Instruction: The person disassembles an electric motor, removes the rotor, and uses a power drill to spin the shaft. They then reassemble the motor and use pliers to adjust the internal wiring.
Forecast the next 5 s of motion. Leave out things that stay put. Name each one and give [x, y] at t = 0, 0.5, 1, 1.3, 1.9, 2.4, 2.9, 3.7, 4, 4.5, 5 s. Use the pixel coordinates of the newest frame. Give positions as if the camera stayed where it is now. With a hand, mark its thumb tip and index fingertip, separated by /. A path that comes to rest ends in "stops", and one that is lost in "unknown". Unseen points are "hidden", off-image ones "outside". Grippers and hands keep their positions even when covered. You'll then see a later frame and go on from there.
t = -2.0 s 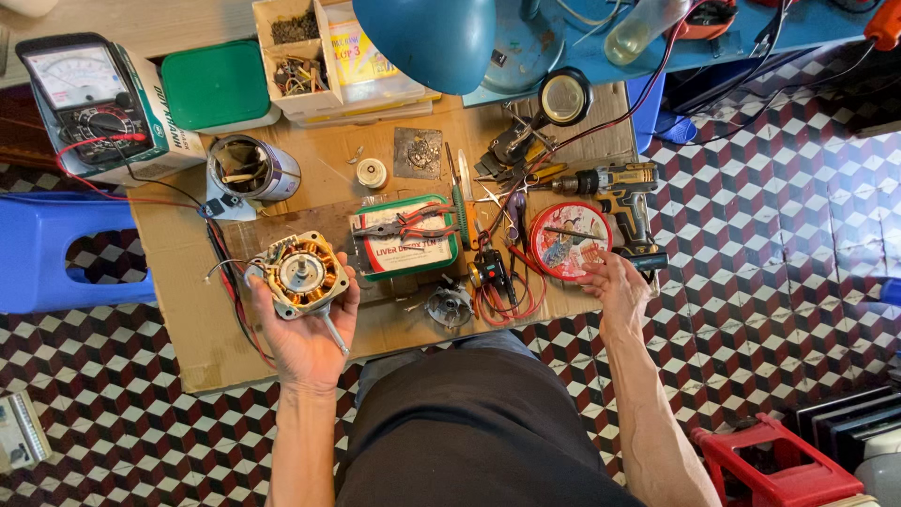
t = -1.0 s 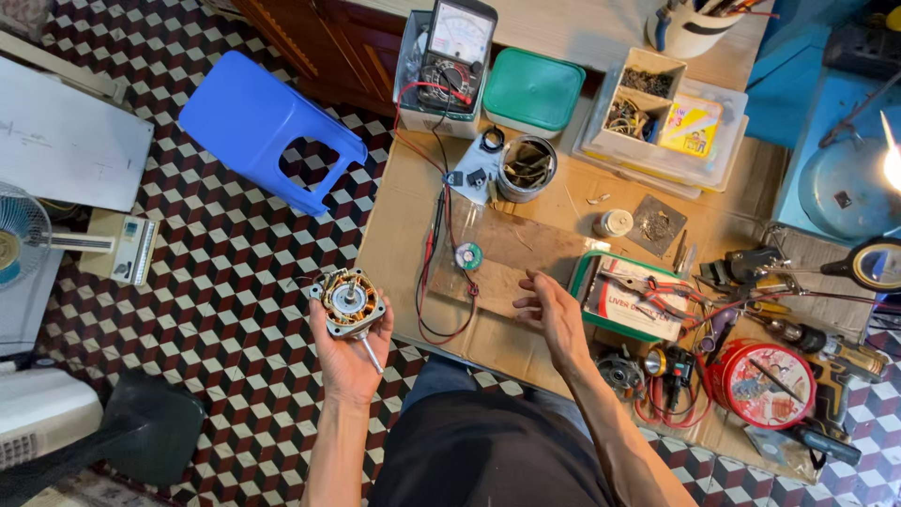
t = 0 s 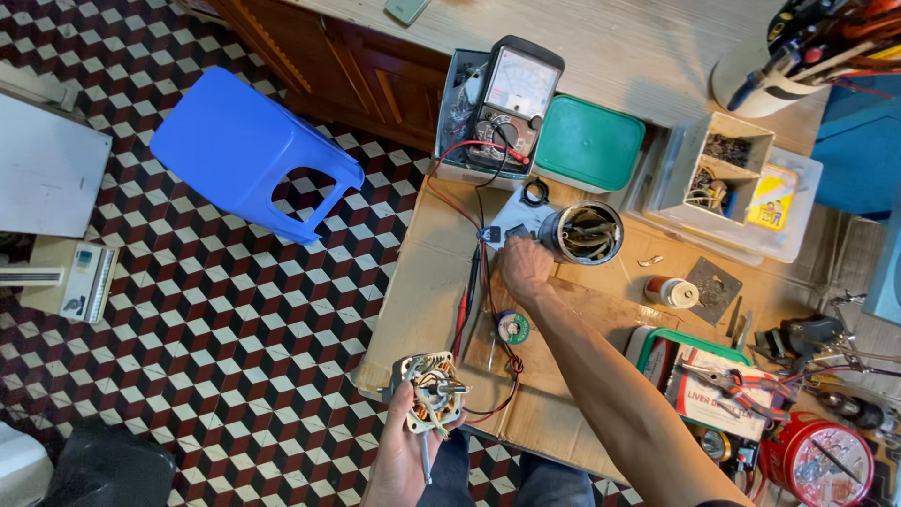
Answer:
motor body with copper windings and shaft: [429, 390] [427, 386] [440, 387] [442, 385] [475, 374] [502, 366] [490, 354] [623, 402] [674, 441] [673, 458] [673, 437]
white tissue: [518, 218] [529, 225] [518, 260] [551, 302] [599, 316] [692, 254] stops
left hand: [400, 383]/[433, 371] [397, 378]/[431, 372] [413, 376]/[444, 371] [415, 374]/[448, 364] [449, 363]/[472, 351] [480, 353]/[505, 344] [457, 342]/[492, 330] [601, 395]/[623, 374] [659, 447]/[663, 400] [645, 474]/[660, 418] [646, 439]/[665, 401]
right hand: [505, 248]/[512, 253] [528, 253]/[537, 254] [537, 278]/[535, 268] [568, 318]/[574, 324] [618, 337]/[628, 345] [624, 416]/[650, 378] [581, 406]/[591, 384] [791, 501]/[775, 487] [822, 457]/[801, 441] [854, 386]/[833, 365] [856, 410]/[835, 388]

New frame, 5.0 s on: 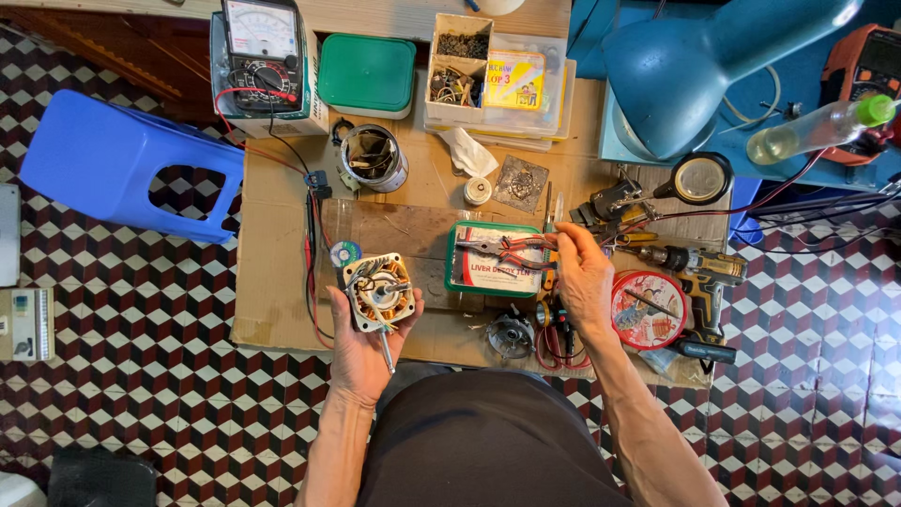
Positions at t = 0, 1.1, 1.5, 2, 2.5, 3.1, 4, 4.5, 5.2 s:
motor body with copper windings and shaft: [380, 292] [401, 304] [408, 295] [405, 288] [406, 283] [413, 269] [448, 273] [484, 275] [510, 276]
grey motor end cover with gearbox: [511, 335] [504, 339] [576, 369] [536, 338] [551, 306] [513, 311] [550, 312] [581, 323] [609, 360]
left hand: [329, 291]/[385, 268] [361, 298]/[407, 287] [406, 300]/[423, 288] [411, 296]/[425, 282] [413, 288]/[428, 282] [436, 284]/[431, 261] [458, 287]/[460, 268] [495, 288]/[497, 279] [528, 290]/[518, 270]
right hand: [564, 238]/[557, 227] [520, 323]/[504, 336] [583, 374]/[589, 347] [510, 353]/[598, 312] [554, 316]/[579, 290] [487, 319]/[566, 286] [552, 325]/[577, 294] [604, 332]/[601, 308] [636, 344]/[606, 325]

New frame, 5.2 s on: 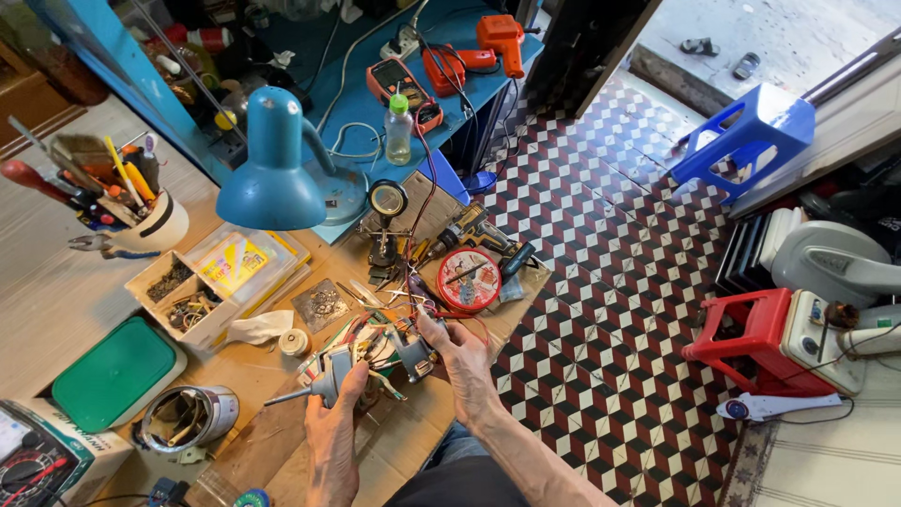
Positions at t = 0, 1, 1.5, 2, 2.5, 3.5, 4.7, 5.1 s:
motor body with copper windings and shaft: [345, 377] [326, 375] [323, 376] [320, 379] [312, 389] [316, 399] [343, 406] [360, 413]
grey motor end cover with gearbox: [418, 348] [404, 341] [403, 340] [395, 344] [381, 346] [377, 339] [392, 332] [378, 345]
left hand: [357, 372]/[352, 367] [345, 370]/[343, 367] [342, 373]/[319, 364] [339, 378]/[316, 367] [323, 384]/[326, 372] [303, 391]/[335, 376] [312, 397]/[356, 383] [328, 397]/[371, 380]
right hand: [427, 321]/[420, 329] [414, 305]/[398, 319] [416, 307]/[395, 320] [405, 314]/[396, 320] [394, 327]/[388, 303] [388, 337]/[384, 293] [405, 335]/[391, 284] [397, 353]/[376, 298]

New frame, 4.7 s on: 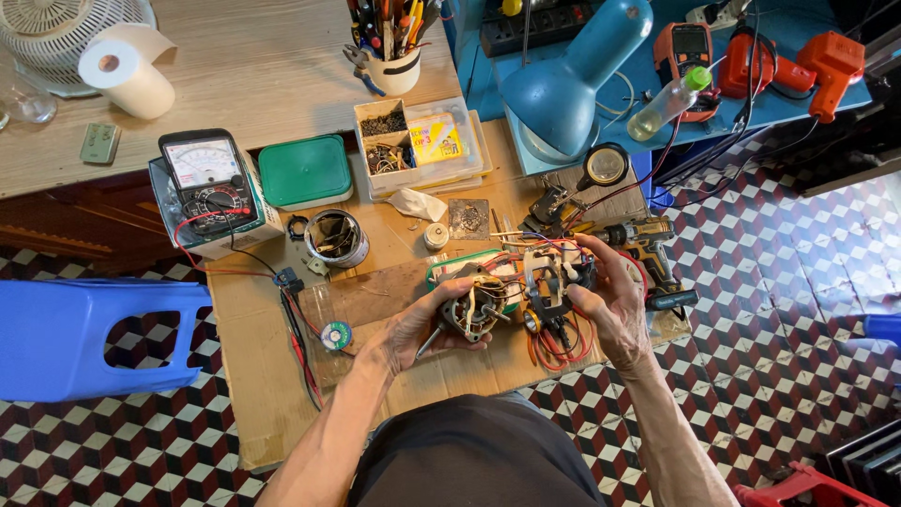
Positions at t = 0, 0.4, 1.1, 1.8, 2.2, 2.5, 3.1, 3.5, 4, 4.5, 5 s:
motor body with copper windings and shaft: [474, 307] [485, 323] [480, 295] [485, 278] [488, 274] [482, 274] [479, 272] [465, 273] [466, 273] [472, 273] [462, 274]
grey motor end cover with gearbox: [558, 279] [542, 281] [551, 289] [556, 296] [552, 299] [547, 297] [546, 297] [536, 289] [537, 288] [532, 287] [524, 279]
left hand: [463, 282]/[490, 296] [476, 292]/[504, 304] [488, 291]/[499, 305] [506, 283]/[500, 278] [516, 290]/[490, 270] [514, 292]/[474, 266] [512, 291]/[463, 257] [494, 278]/[479, 274] [494, 274]/[486, 278] [503, 284]/[465, 263] [491, 291]/[480, 280]
right hand: [574, 290]/[582, 238] [556, 300]/[568, 241] [577, 274]/[580, 253] [582, 275]/[562, 270] [577, 276]/[560, 273] [573, 276]/[556, 270] [571, 274]/[554, 267] [565, 274]/[551, 261] [564, 271]/[547, 258] [557, 271]/[541, 263] [547, 263]/[537, 255]

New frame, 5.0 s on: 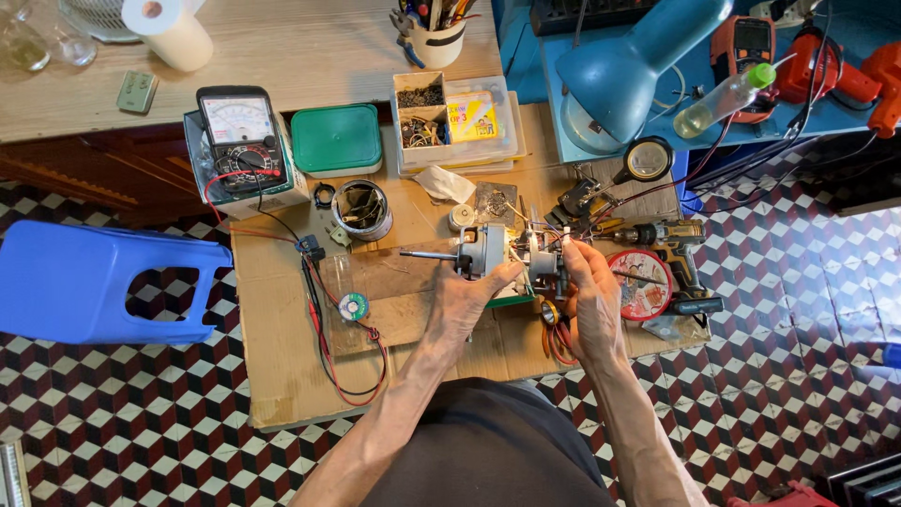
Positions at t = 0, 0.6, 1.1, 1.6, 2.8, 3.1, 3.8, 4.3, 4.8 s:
motor body with copper windings and shaft: [484, 252] [467, 248] [470, 249] [480, 248] [487, 255] [477, 252] [469, 250] [471, 247] [458, 242]
grey motor end cover with gearbox: [546, 263] [535, 236] [544, 241] [552, 239] [556, 236] [544, 231] [526, 226] [517, 235] [504, 228]
left hand: [514, 270]/[502, 260] [490, 251]/[486, 247] [498, 257]/[495, 252] [510, 258]/[503, 252] [510, 259]/[510, 251] [499, 255]/[507, 251] [481, 253]/[496, 250] [460, 254]/[492, 249] [447, 253]/[492, 249]
right hand: [572, 249]/[561, 241] [563, 290]/[569, 271] [523, 284]/[525, 269] [522, 274]/[540, 277] [534, 266]/[550, 277] [526, 273]/[540, 257] [537, 270]/[527, 263] [535, 277]/[504, 287] [537, 281]/[506, 281]

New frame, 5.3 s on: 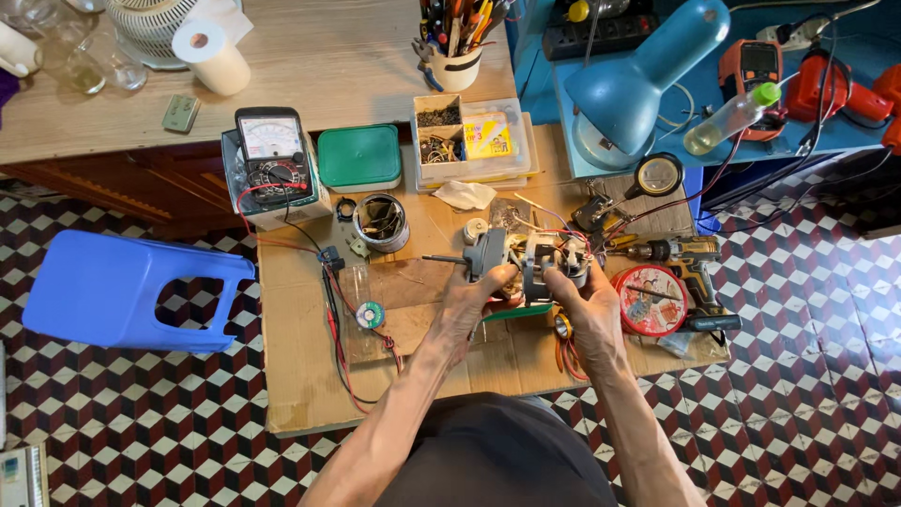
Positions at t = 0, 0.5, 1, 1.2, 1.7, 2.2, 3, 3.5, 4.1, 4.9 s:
motor body with copper windings and shaft: [489, 259] [498, 306] [512, 268] [516, 263] [516, 266] [512, 264] [512, 262] [513, 264] [515, 265] [495, 284]
grey motor end cover with gearbox: [550, 266] [547, 320] [556, 287] stops
left hand: [506, 270]/[504, 262] [516, 321]/[480, 295] [528, 282]/[498, 260] [530, 282]/[501, 260] [509, 304]/[493, 277] [522, 300]/[524, 293] [536, 308]/[525, 288] [521, 307]/[520, 294] [524, 256]/[509, 257] [505, 271]/[510, 267]
right hand: [549, 273]/[550, 255] [546, 331]/[543, 312] [554, 297]/[552, 280] [554, 292]/[558, 277] [552, 295]/[564, 272] [565, 288]/[559, 272] [560, 286]/[555, 275] [561, 284]/[556, 279] [559, 283]/[551, 282] [551, 295]/[567, 265]

